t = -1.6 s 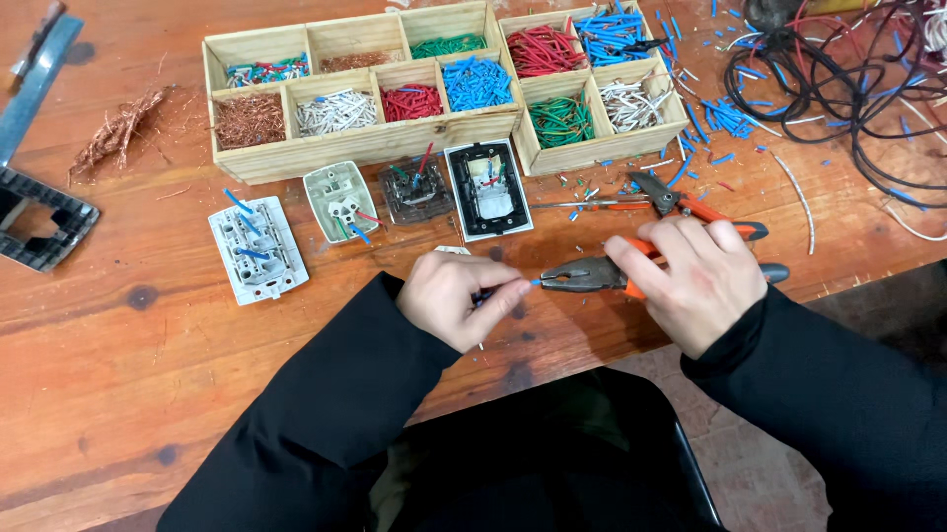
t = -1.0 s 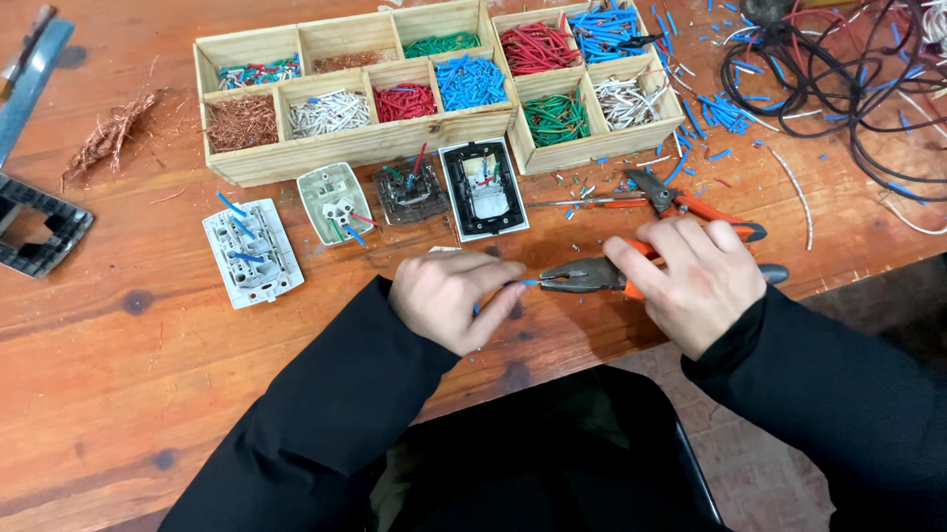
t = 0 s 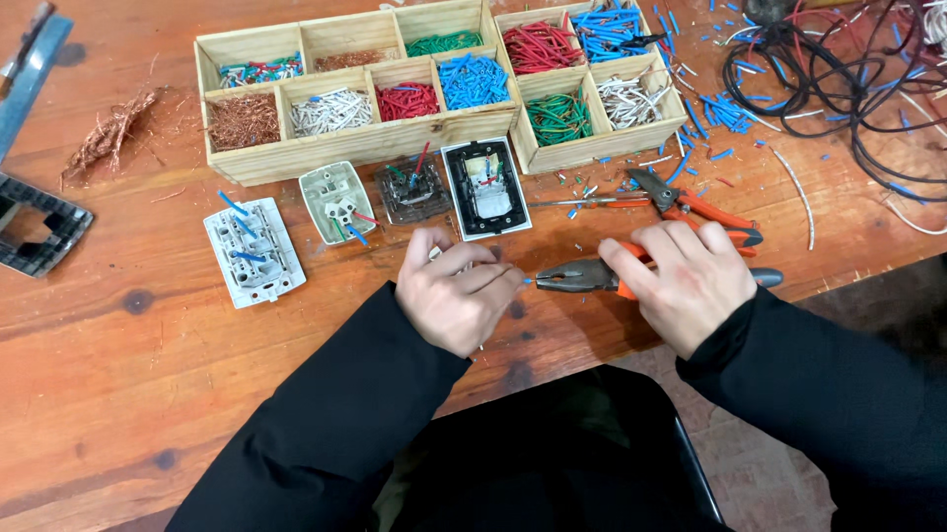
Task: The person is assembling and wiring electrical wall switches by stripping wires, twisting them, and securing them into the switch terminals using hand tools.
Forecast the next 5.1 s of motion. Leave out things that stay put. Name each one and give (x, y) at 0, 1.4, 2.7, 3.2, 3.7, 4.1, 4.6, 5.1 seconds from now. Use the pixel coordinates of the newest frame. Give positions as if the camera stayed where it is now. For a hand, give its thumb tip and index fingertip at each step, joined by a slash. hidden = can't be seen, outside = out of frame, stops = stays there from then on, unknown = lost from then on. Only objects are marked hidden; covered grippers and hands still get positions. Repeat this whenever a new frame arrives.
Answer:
orange and grey combination pliers: (630, 276) (636, 284) (690, 249) (660, 215) (667, 219) stops
red-handled tester screwdriver: (592, 201) (592, 201) (592, 201) (592, 201) (586, 203) (594, 186) (588, 225) (588, 225)
long blue wire piece: (524, 281) (528, 288) (538, 275) (534, 282) (517, 276) (516, 276) (542, 281) (565, 296)
left hand: (523, 278)/(519, 284) (522, 287)/(523, 285) (540, 278)/(544, 274) (542, 279)/(546, 276) (529, 272)/(534, 269) (527, 273)/(535, 269) (540, 282)/(547, 282) (560, 294)/(564, 294)
right hand: (646, 262)/(607, 245) (658, 270)/(615, 248) (651, 271)/(677, 215) (616, 232)/(651, 192) (600, 204)/(595, 192) (596, 204)/(608, 185) (569, 271)/(575, 234) (578, 297)/(575, 285)

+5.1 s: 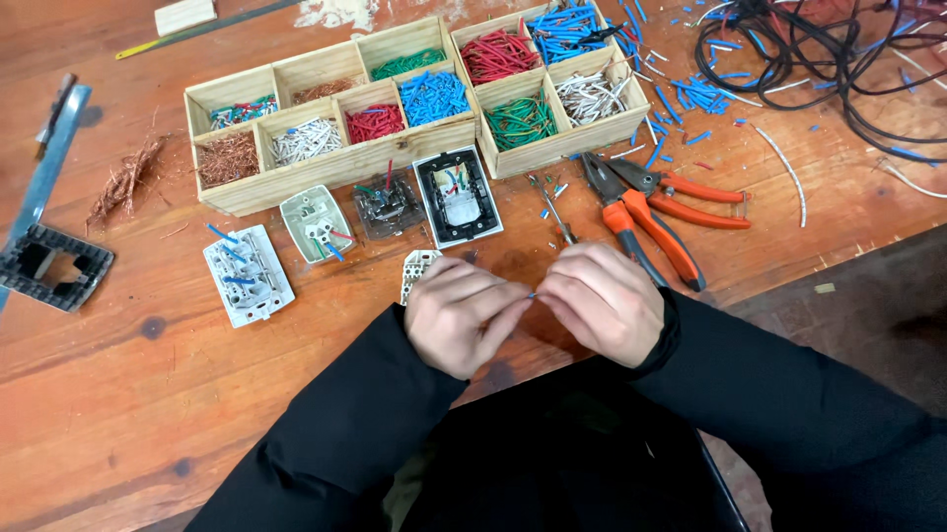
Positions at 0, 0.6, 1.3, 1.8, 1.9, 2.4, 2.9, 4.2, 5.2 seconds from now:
long blue wire piece: (530, 297) (561, 291) (572, 308) (552, 339) (548, 339) (534, 313) (480, 327) (519, 258) (609, 142)
cream switch terminal module: (419, 273) (419, 273) (419, 273) (419, 273) (419, 273) (419, 273) (419, 273) (419, 273) (405, 299)
left hand: (524, 296)/(528, 295) (533, 280)/(530, 287) (545, 286)/(546, 278) (522, 294)/(515, 297) (519, 293)/(516, 300) (510, 299)/(507, 288) (467, 298)/(478, 297) (484, 333)/(470, 308) (419, 326)/(410, 302)
right hand: (541, 297)/(541, 285) (556, 292)/(557, 285) (547, 309)/(552, 307) (545, 316)/(548, 312) (544, 323)/(542, 319) (551, 297)/(552, 300) (525, 308)/(516, 314) (574, 256)/(574, 249) (535, 229)/(535, 220)

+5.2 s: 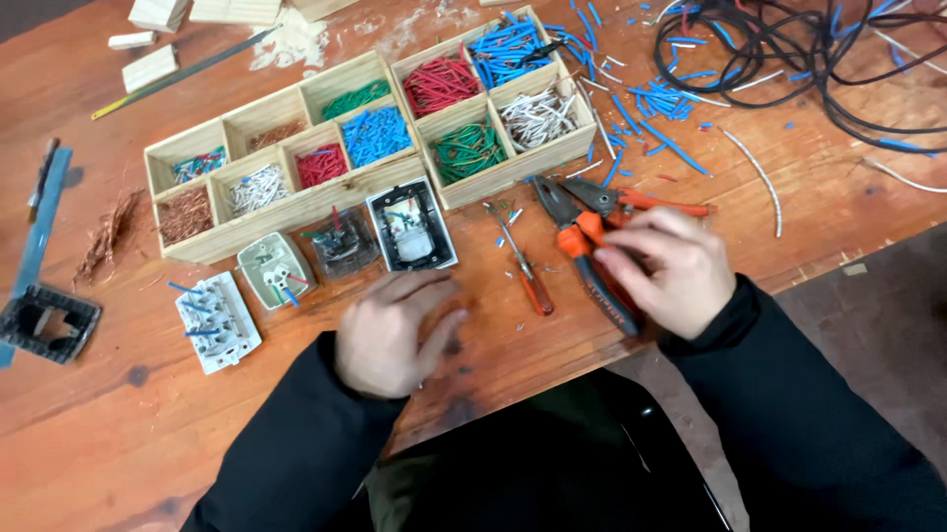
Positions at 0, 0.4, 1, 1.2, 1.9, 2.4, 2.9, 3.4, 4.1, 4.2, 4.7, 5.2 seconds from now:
short blue wire with bare copper end: (492, 313) (492, 313) (518, 311) (527, 305) (557, 289) (563, 292) (548, 292) (550, 292) (549, 292) (546, 289) (544, 286) (541, 283)
cream switch terminal module: (461, 290) (450, 297) (470, 303) (473, 303) (469, 291) (485, 209) (489, 211) (492, 214) (488, 215) (494, 217) (499, 216) (503, 221)
left hand: (465, 319)/(460, 293) (454, 309)/(434, 269) (486, 324)/(448, 281) (489, 316)/(445, 261) (496, 329)/(458, 280) (468, 209)/(452, 168) (484, 228)/(450, 170) (490, 233)/(450, 172) (489, 237)/(456, 182) (499, 246)/(465, 186) (514, 258)/(473, 185) (519, 264)/(481, 190)
right hand: (603, 244)/(606, 235) (516, 333)/(517, 325) (511, 327)/(510, 313) (522, 319)/(516, 301) (568, 299)/(563, 282) (564, 295)/(566, 281) (554, 296)/(551, 289) stops

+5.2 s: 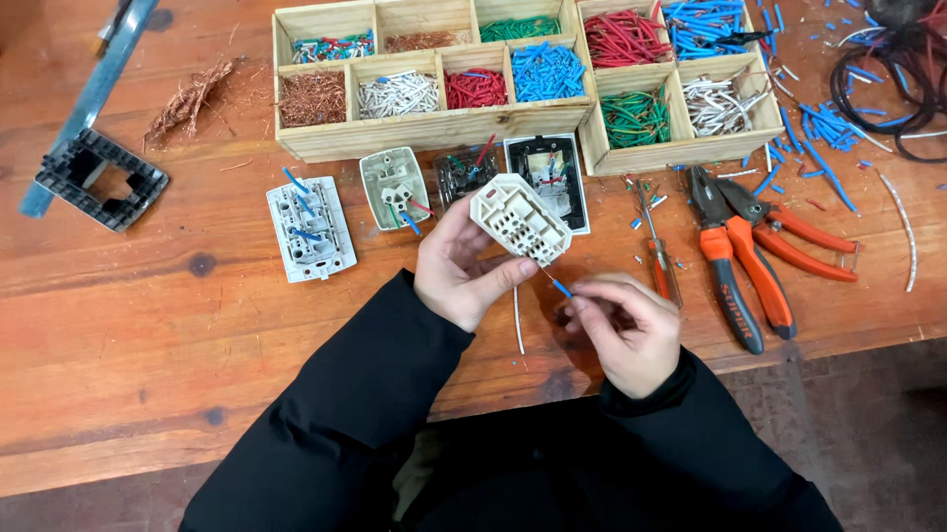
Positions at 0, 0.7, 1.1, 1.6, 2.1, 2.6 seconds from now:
short blue wire with bare copper end: (559, 285) (558, 285) (558, 289) (557, 289) (554, 305) (552, 319)
cream switch terminal module: (519, 220) (522, 222) (537, 235) (537, 236) (535, 239) (543, 252)
left hand: (537, 266)/(495, 187) (537, 267)/(498, 189) (551, 281)/(519, 200) (547, 273)/(522, 200) (563, 295)/(525, 203) (565, 296)/(544, 220)
right hand: (572, 297)/(574, 289) (573, 297)/(580, 289) (570, 299)/(580, 288) (565, 304)/(578, 291) (551, 303)/(569, 306) (540, 261)/(549, 235)

